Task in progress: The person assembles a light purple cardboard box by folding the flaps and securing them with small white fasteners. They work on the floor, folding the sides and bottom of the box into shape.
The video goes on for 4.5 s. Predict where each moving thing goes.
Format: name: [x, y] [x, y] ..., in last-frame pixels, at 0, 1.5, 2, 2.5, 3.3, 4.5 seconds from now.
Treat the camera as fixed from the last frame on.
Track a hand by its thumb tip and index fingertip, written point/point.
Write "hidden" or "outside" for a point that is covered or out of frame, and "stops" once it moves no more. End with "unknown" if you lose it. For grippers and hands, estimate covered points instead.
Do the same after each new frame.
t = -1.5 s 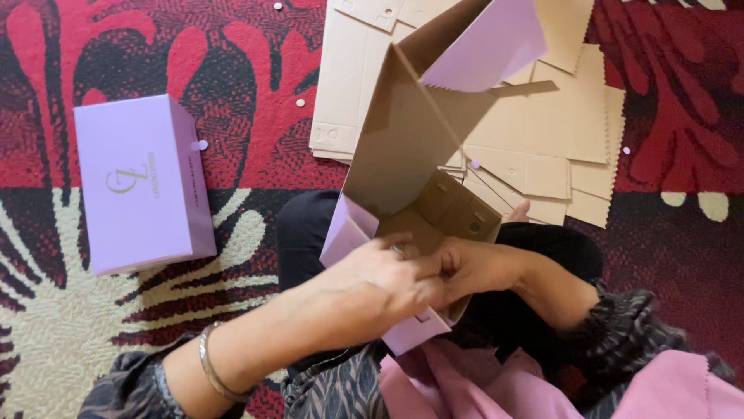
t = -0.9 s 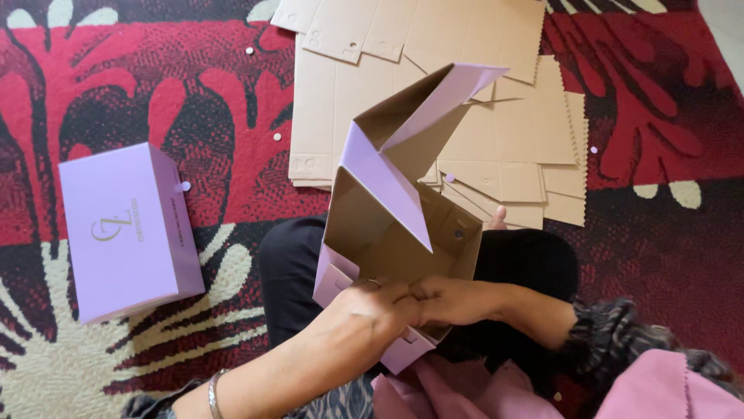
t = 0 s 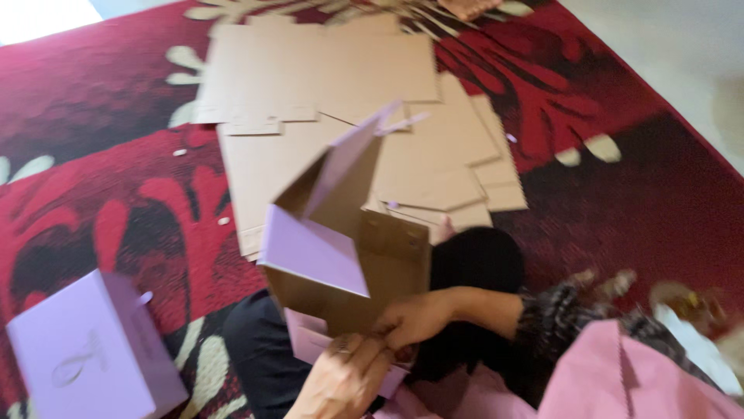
partly folded light purple cardboard box: [346, 268] [322, 258] [327, 260] [346, 238] [388, 234] [389, 220]
left hand: [381, 377]/[387, 356] [376, 348]/[384, 332] [378, 354]/[387, 332] [409, 302]/[416, 272] [361, 274]/[364, 251] [392, 283]/[392, 283]
right hand: [391, 351]/[390, 357] [399, 350]/[403, 340] [399, 357]/[403, 336] [425, 315]/[419, 287] [449, 285]/[448, 269] [397, 311]/[400, 297]

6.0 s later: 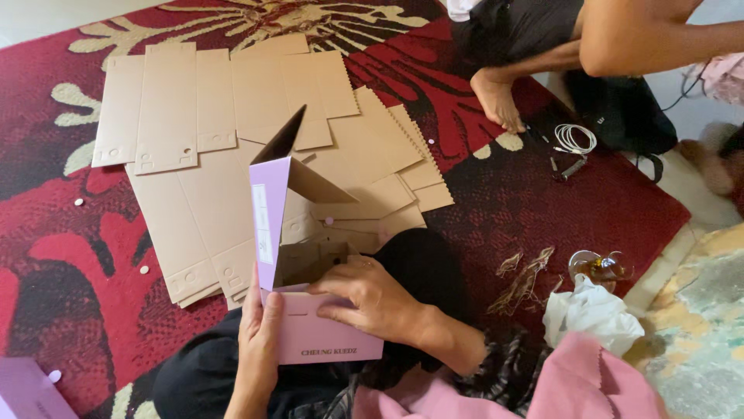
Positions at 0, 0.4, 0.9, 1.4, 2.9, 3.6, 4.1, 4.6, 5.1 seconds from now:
partly folded light purple cardboard box: [305, 250] [336, 248] [338, 249] [338, 243] [332, 251] [328, 256] [328, 247] [328, 238] [319, 241]
left hand: [274, 293]/[265, 261] [302, 303]/[284, 273] [315, 305]/[294, 274] [324, 312]/[296, 280] [336, 276]/[296, 236] [341, 274]/[303, 234] [306, 290]/[281, 259] [302, 310]/[310, 293] [316, 304]/[319, 309]
right hand: [323, 315]/[315, 293] [345, 318]/[335, 297] [342, 306]/[337, 273] [343, 282]/[332, 273] [364, 250]/[360, 213] [325, 255]/[323, 237] [333, 290]/[337, 264] [355, 314]/[352, 299] [334, 329]/[333, 314]

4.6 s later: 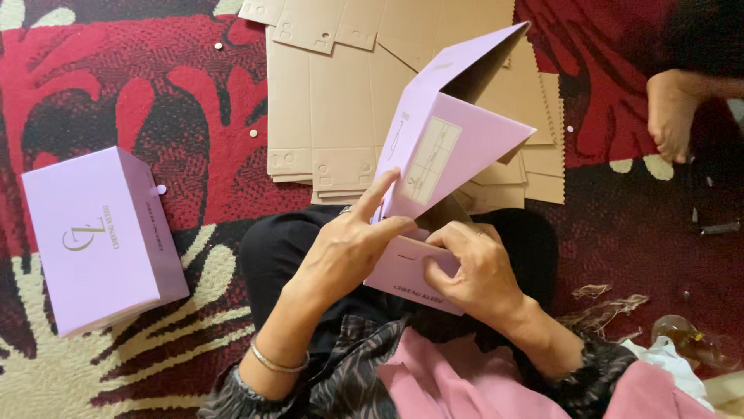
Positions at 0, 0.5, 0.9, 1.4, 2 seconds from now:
left hand: [383, 235]/[398, 224] [392, 235]/[391, 241] [414, 254]/[413, 245] [413, 249]/[409, 251] [412, 262]/[410, 259]
right hand: [427, 262]/[430, 247] [406, 266]/[411, 253] [412, 275]/[414, 254] [413, 270]/[419, 264] [410, 285]/[414, 281]

